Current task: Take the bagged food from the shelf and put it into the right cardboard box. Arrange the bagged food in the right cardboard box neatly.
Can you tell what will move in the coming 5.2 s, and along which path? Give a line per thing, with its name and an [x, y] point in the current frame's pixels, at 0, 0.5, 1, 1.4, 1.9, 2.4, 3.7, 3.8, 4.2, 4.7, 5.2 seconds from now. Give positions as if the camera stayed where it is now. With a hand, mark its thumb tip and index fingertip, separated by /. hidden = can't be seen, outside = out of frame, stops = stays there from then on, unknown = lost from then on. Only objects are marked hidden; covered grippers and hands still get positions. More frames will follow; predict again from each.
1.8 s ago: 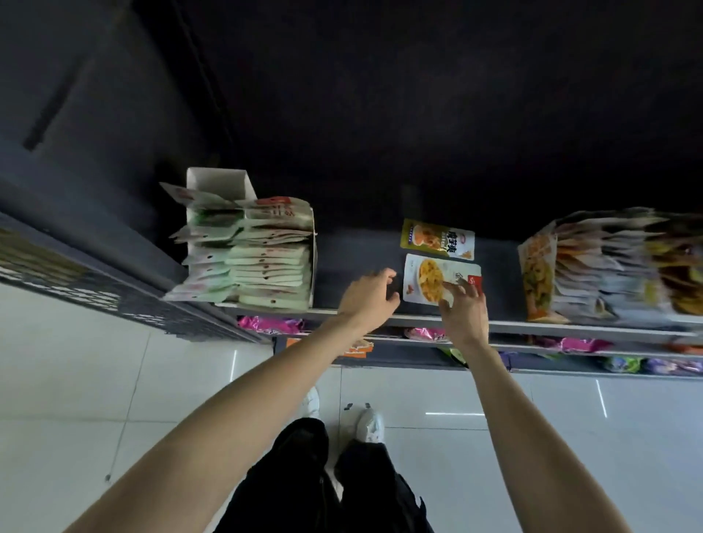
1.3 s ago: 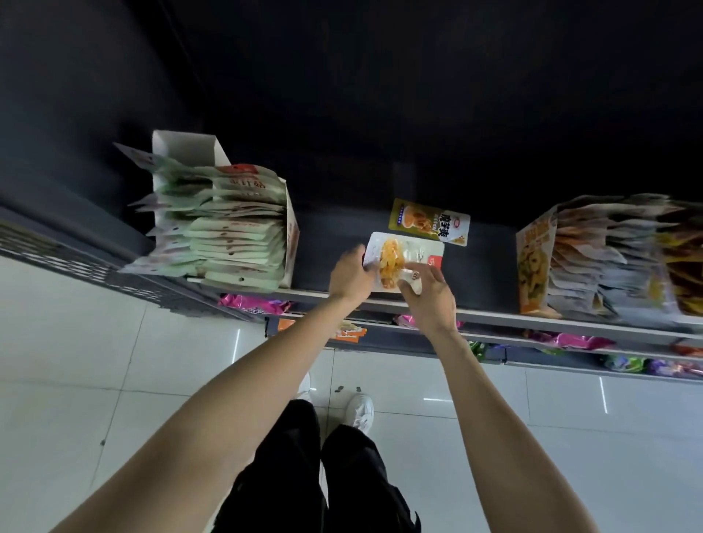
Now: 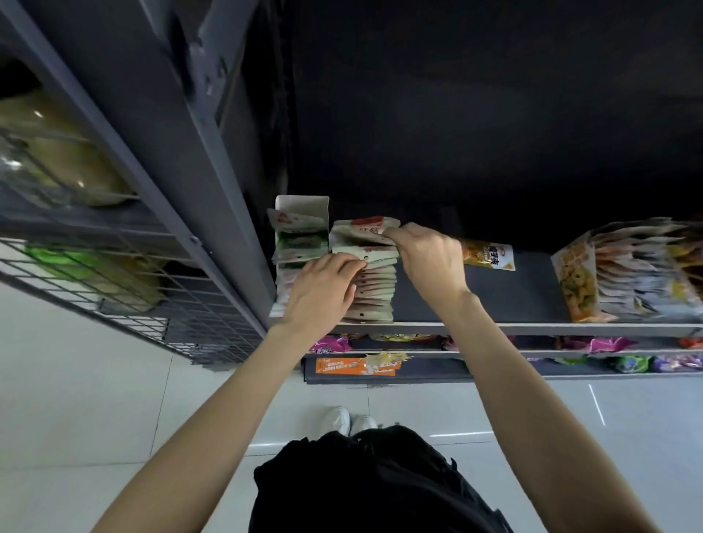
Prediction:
small yellow and white snack packet: [485, 255] [485, 255] [485, 255] [487, 253] [466, 274] [608, 320] [686, 255] [678, 254] hidden hidden hidden
orange cardboard box of orange-and-white packets: [593, 275] [593, 275] [593, 275] [593, 275] [593, 275] [593, 275] [630, 272] [630, 271] [644, 268] outside outside
left hand: [352, 285]/[360, 260] [350, 281]/[361, 264] [414, 276]/[413, 264] [454, 276]/[453, 262] [448, 285]/[446, 261] [567, 308]/[574, 303] [590, 281]/[583, 259] [584, 281]/[579, 260] [583, 271]/[576, 251] [641, 296]/[619, 275] [622, 284]/[608, 266]
right hand: [410, 257]/[389, 238] [401, 272]/[382, 263] [439, 260]/[434, 251] [470, 274]/[477, 254] [471, 279]/[469, 266] [608, 326]/[619, 314] outside/[683, 248] [696, 265]/[683, 255] [677, 275]/[672, 269] [677, 322]/[676, 305] [673, 312]/[675, 310]

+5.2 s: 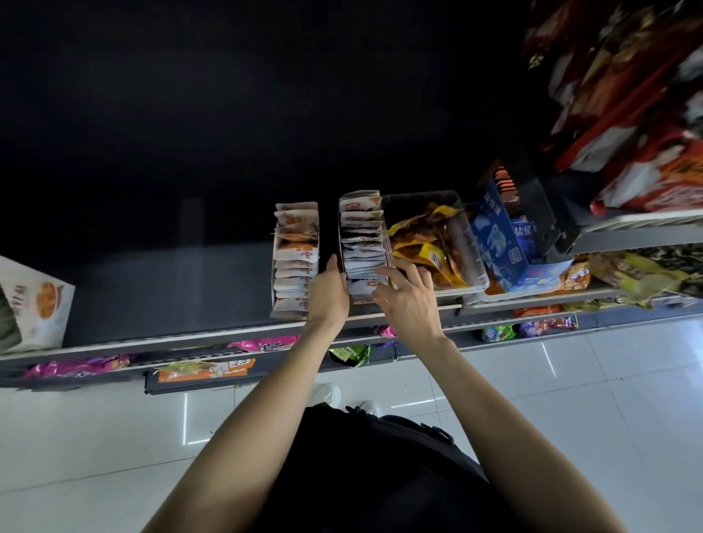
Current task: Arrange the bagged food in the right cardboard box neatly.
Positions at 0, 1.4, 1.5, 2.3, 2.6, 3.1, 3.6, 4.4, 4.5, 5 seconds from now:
cardboard box of yellow-and-white packets: [364, 246] [344, 261] [344, 260] [345, 256] [345, 256] [345, 256] [345, 256] [345, 256] [345, 256] [339, 254]
left hand: [337, 273]/[332, 253] [327, 262]/[326, 243] [331, 267]/[327, 248] [332, 262]/[333, 261] [332, 255]/[331, 241] [335, 256]/[332, 242] [346, 308]/[345, 289] [336, 287]/[341, 285] [337, 278]/[340, 276] [337, 290]/[310, 255]
right hand: [381, 301]/[379, 299] [349, 223]/[347, 198] [348, 221]/[347, 195] [346, 228]/[341, 194] [353, 282]/[356, 265] [369, 271]/[352, 252] [360, 253]/[358, 247] [360, 273]/[365, 259] [366, 261]/[366, 256] [355, 271]/[362, 255]

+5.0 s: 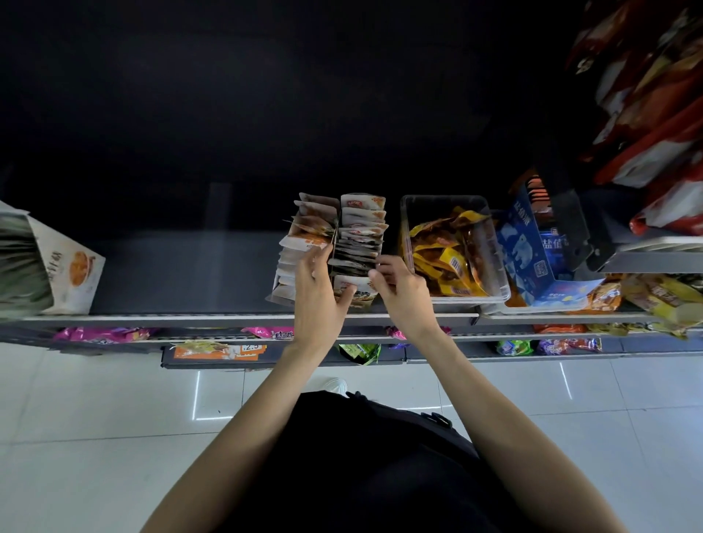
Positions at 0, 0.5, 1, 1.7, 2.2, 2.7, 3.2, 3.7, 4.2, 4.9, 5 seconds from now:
left hand: [352, 286]/[329, 249] [358, 304]/[326, 277] [365, 306]/[334, 258] [344, 274]/[346, 261] [352, 276]/[329, 253] [365, 278]/[339, 261] [361, 269]/[341, 259] [345, 256]/[338, 238] [365, 240]/[345, 212] [363, 231]/[352, 204] [364, 233]/[352, 206]
right hand: [373, 269]/[381, 254] [372, 294]/[372, 280] [377, 256]/[375, 259] [368, 253]/[374, 250] [371, 262]/[367, 285] [378, 269]/[378, 264] [379, 259]/[381, 255] [371, 258]/[380, 240] [379, 229]/[397, 203] [380, 208]/[380, 188] [384, 211]/[388, 189]

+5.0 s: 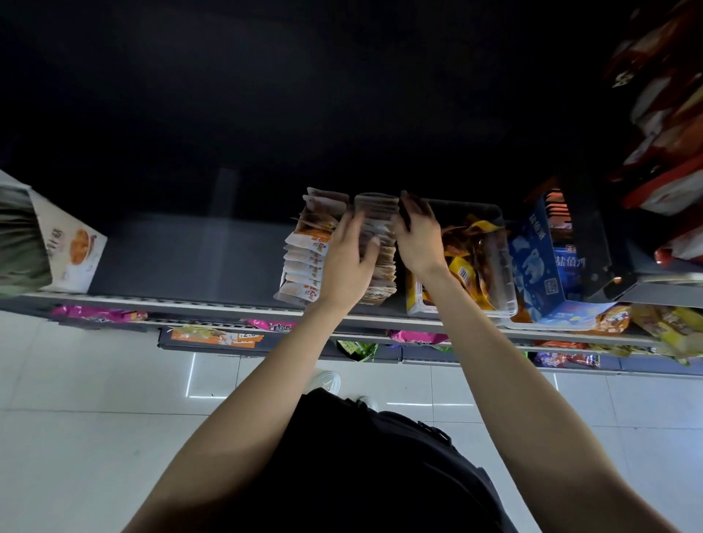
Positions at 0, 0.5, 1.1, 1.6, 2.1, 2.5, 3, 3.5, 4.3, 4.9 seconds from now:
left hand: [373, 236]/[363, 207] [369, 284]/[353, 242] [384, 268]/[368, 217] [388, 271]/[360, 219] [394, 262]/[362, 204] [395, 268]/[374, 215] [380, 242]/[361, 208] [362, 252]/[355, 226] [374, 272]/[359, 235] [377, 259]/[359, 218]
right hand: [396, 214]/[402, 191] [374, 284]/[397, 237] [377, 268]/[401, 216] [388, 239]/[401, 204] [399, 211]/[384, 188] [393, 252]/[399, 219] [395, 241]/[404, 216] [386, 279]/[411, 238] [388, 269]/[412, 236] [382, 275]/[403, 231]

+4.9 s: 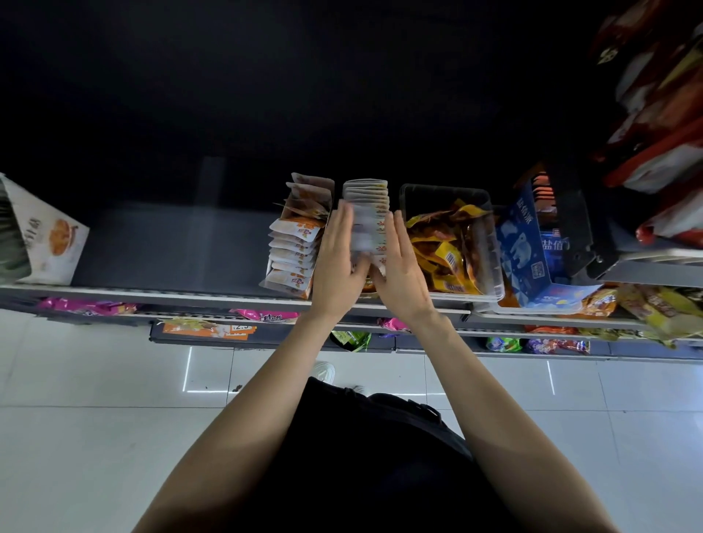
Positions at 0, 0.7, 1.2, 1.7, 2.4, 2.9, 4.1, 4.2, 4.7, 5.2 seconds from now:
orange cardboard box of orange-and-white packets: [298, 235] [298, 235] [298, 235] [298, 235] [298, 235] [298, 237] [281, 237] stops
left hand: [363, 244]/[344, 203] [375, 227]/[364, 195] [360, 238]/[341, 209] [358, 219]/[336, 195] [274, 254]/[274, 237] [278, 264]/[275, 236] [274, 262]/[285, 227] [271, 257]/[284, 231] [271, 237]/[271, 232] [279, 276]/[284, 244]
right hand: [370, 261]/[390, 215] [388, 256]/[400, 222] [379, 240]/[393, 212] [383, 224]/[397, 194] [357, 255]/[345, 227] [281, 285]/[314, 239] [314, 234]/[306, 211] [318, 239]/[305, 214] [317, 253]/[304, 228] [311, 213]/[305, 204]

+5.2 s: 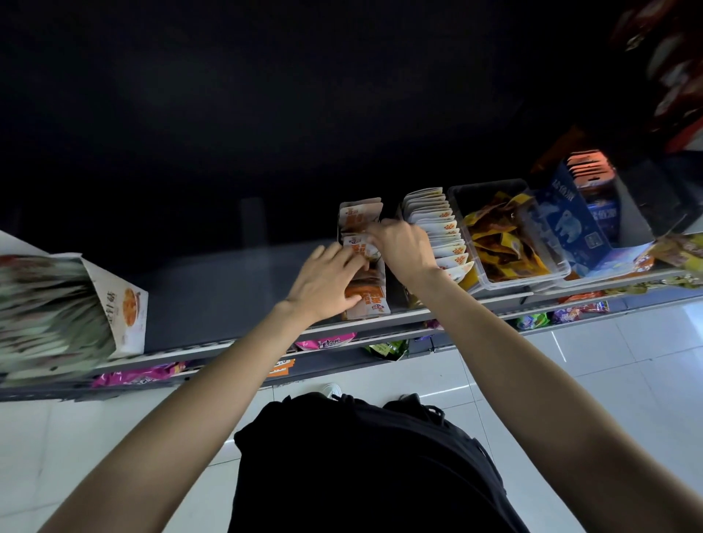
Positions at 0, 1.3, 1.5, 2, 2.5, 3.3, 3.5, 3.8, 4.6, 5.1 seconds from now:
left hand: [359, 297]/[358, 266] [354, 259]/[350, 244] [330, 270]/[323, 254] [354, 288]/[343, 258] [357, 304]/[349, 270] [336, 275]/[345, 242] [348, 259]/[350, 245] [351, 236]/[348, 232] [335, 281]/[335, 264] [344, 267]/[338, 262]
right hand: [382, 231]/[371, 223] [369, 262]/[366, 232] [369, 290]/[374, 234] [382, 280]/[384, 247] [378, 293]/[381, 260] [376, 272]/[378, 234] [380, 279]/[385, 246] [379, 281]/[397, 224] [385, 265]/[396, 250] [384, 264]/[396, 228]

